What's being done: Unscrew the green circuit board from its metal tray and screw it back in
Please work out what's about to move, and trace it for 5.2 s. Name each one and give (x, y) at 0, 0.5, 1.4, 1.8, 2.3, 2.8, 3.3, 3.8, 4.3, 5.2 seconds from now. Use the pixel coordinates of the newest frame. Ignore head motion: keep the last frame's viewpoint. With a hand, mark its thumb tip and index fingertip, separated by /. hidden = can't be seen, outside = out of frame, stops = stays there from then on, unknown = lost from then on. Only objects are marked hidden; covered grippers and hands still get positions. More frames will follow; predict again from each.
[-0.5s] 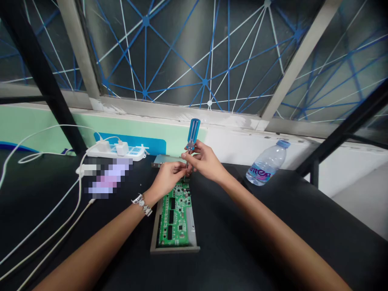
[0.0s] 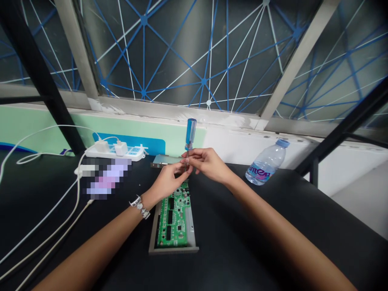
right hand: (185, 160)/(182, 160) (182, 161)/(184, 159) (182, 159)/(188, 160) (186, 158)/(181, 157) (184, 158)/(190, 160) (184, 157)/(188, 162) (184, 156)/(188, 158) (185, 151)/(194, 150) (183, 149)/(195, 150) (189, 154)/(192, 149)

